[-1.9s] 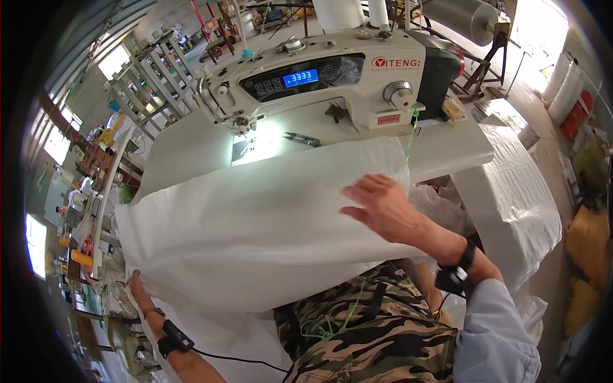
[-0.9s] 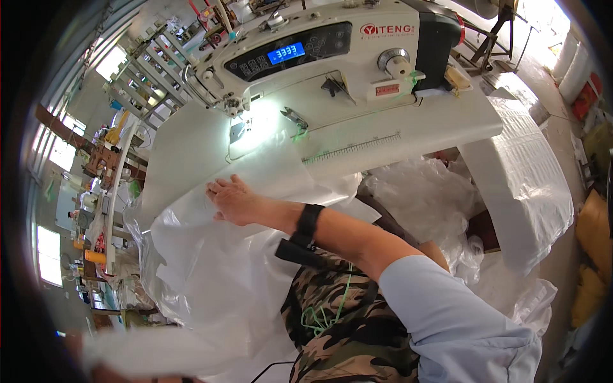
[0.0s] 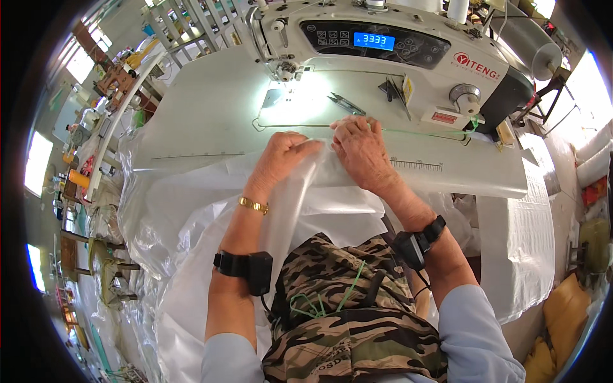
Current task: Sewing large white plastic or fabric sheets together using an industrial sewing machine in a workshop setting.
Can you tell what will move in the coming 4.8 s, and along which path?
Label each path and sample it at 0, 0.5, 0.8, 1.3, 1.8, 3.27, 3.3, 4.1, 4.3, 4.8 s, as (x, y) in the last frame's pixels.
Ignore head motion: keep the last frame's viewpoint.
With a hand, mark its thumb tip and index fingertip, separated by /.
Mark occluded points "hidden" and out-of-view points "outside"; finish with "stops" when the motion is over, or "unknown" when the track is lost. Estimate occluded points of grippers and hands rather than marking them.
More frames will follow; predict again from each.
large white plastic sheet: (259, 230) (231, 261) (229, 280) (217, 277) (226, 279) (214, 286) (216, 279) (249, 225) (249, 227) (239, 230)
left hand: (318, 148)/(306, 147) (316, 189)/(312, 186) (318, 202)/(311, 197) (310, 203)/(297, 201) (258, 223)/(243, 209) (234, 168)/(211, 159) (226, 161)/(205, 153) (188, 111)/(174, 130) (194, 106)/(181, 126) (173, 89)/(164, 113)
right hand: (338, 145)/(342, 139) (323, 183)/(329, 165) (329, 205)/(329, 195) (327, 210)/(330, 201) (342, 193)/(342, 185) (246, 172)/(230, 158) (248, 171)/(230, 158) (212, 255)/(196, 238) (211, 266)/(194, 254) (289, 209)/(284, 214)

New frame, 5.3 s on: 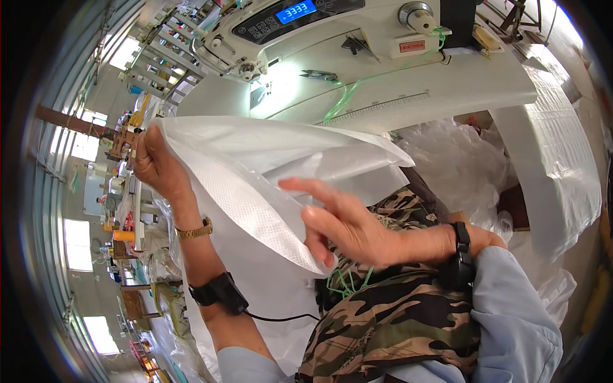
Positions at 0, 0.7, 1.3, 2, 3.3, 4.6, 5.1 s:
large white plastic sheet: (254, 211) (256, 211) (253, 201) (258, 197) (261, 209) (294, 233) (287, 224)
left hand: (147, 126)/(163, 140) (166, 113)/(173, 138) (175, 105)/(181, 128) (164, 88)/(170, 103) (189, 115)/(191, 122) (277, 108)/(281, 130) (269, 114)/(261, 132)
right hand: (299, 225)/(283, 194) (264, 162)/(275, 142) (265, 133)/(279, 134) (304, 149)/(298, 156) (330, 142)/(336, 126) (321, 144)/(288, 107) (326, 153)/(307, 117)

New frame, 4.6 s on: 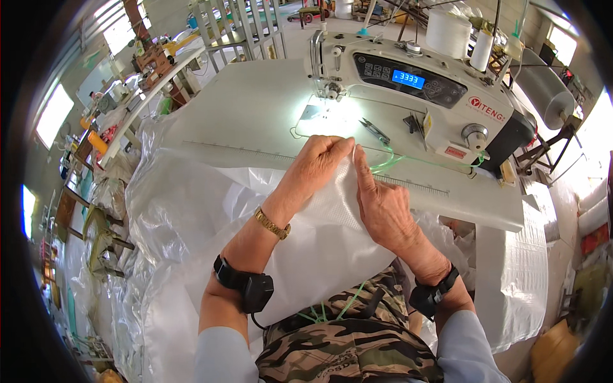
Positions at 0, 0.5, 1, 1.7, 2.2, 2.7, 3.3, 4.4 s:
large white plastic sheet: (302, 249) (296, 239) (295, 231) (289, 204) (294, 196) (286, 201) (293, 194) (287, 183)
left hand: (353, 141)/(340, 160) (342, 141)/(323, 149) (343, 129)/(322, 141) (320, 118)/(311, 124) (325, 130)/(314, 131) (311, 131)/(299, 131) (310, 122)/(304, 120) (305, 109)/(304, 107)
right hand: (363, 190)/(362, 147) (357, 197)/(364, 162) (347, 151)/(350, 138) (339, 134)/(336, 132) (336, 137)/(331, 131) (328, 140)/(328, 132) stops

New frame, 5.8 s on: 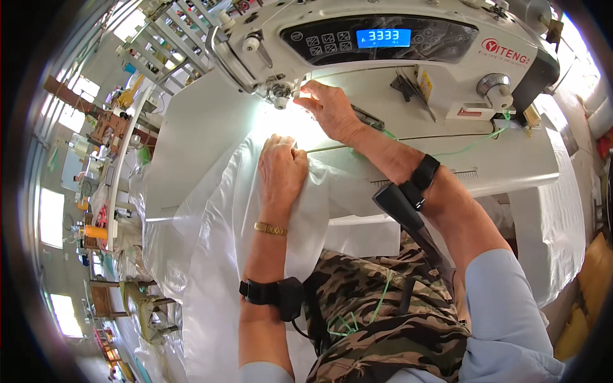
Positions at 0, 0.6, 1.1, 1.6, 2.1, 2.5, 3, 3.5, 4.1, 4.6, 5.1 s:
large white plastic sheet: (244, 235) (234, 237) (239, 251) (258, 245) (254, 251) (249, 240) (253, 250) (257, 275) (265, 270) (223, 270) (239, 284)
left hand: (293, 152)/(291, 146) (291, 151)/(290, 140) (309, 166)/(286, 146) (295, 294)/(284, 287) (198, 376)/(189, 360) (214, 321)/(212, 315) (299, 324)/(291, 321) (308, 337)/(284, 339) (195, 366)/(196, 361) (153, 335)/(152, 335) (299, 334)/(291, 318)
right hand: (295, 102)/(303, 93) (294, 106)/(305, 95) (303, 113)/(308, 98) (333, 261)/(332, 254) (261, 271)/(249, 270) (298, 345)/(301, 347) (295, 257)/(280, 250) (296, 280)/(283, 274) (324, 257)/(319, 253) (316, 308)/(319, 313) (296, 337)/(296, 331)

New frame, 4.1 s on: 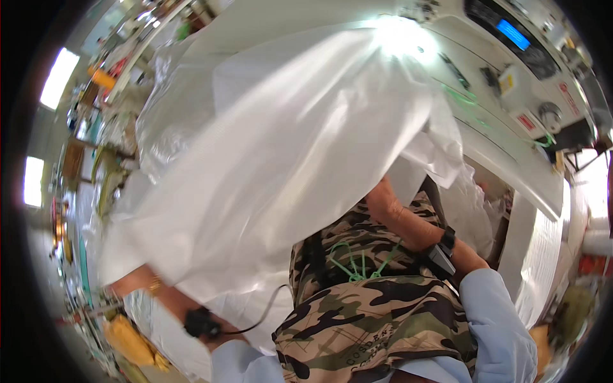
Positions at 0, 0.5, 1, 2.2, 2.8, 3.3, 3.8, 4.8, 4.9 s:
large white plastic sheet: (283, 163) (239, 143) (297, 132) (303, 139) (291, 146) (294, 137) (288, 134) (304, 126) (303, 127)
left hand: (141, 251)/(144, 245) (112, 200)/(110, 199) (335, 218)/(324, 203) (314, 170)/(305, 173) (346, 186)/(343, 191) (337, 178)/(338, 184) (330, 163)/(324, 176) (338, 138)/(334, 144) (348, 143)/(344, 149)
right hand: (359, 170)/(352, 166) (346, 207)/(343, 216) (321, 226)/(325, 219) (346, 241)/(337, 250) (345, 240)/(350, 238) (329, 248)/(335, 245) (335, 248)/(340, 242) (433, 196)/(434, 198) (428, 196)/(430, 198)

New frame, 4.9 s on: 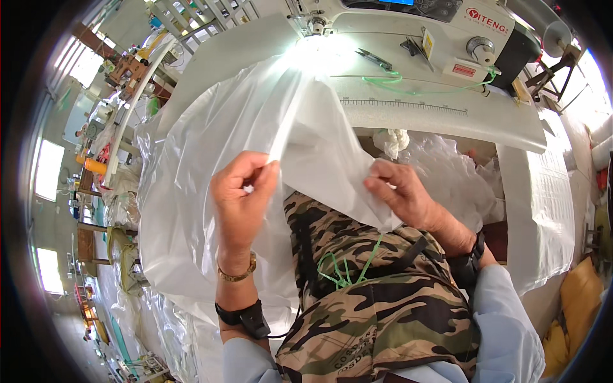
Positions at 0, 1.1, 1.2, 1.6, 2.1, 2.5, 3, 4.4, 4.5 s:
large white plastic sheet: (235, 168) (237, 167) (224, 145) (222, 156) (228, 181) (229, 186) (226, 185) (237, 150) (236, 145)
left hand: (271, 167)/(270, 173) (231, 173)/(232, 178) (236, 158)/(234, 164) (268, 209)/(270, 208) (290, 205)/(290, 204) (288, 202)/(284, 186) (289, 190)/(283, 185) (303, 188)/(307, 184) (299, 179)/(303, 176)
right hand: (368, 184)/(376, 185) (266, 224)/(256, 197) (219, 243)/(207, 231) (259, 242)/(245, 234) (307, 131)/(302, 127) (309, 127)/(308, 123) (313, 130)/(315, 123) (310, 93)/(317, 74) (309, 94)/(316, 73)

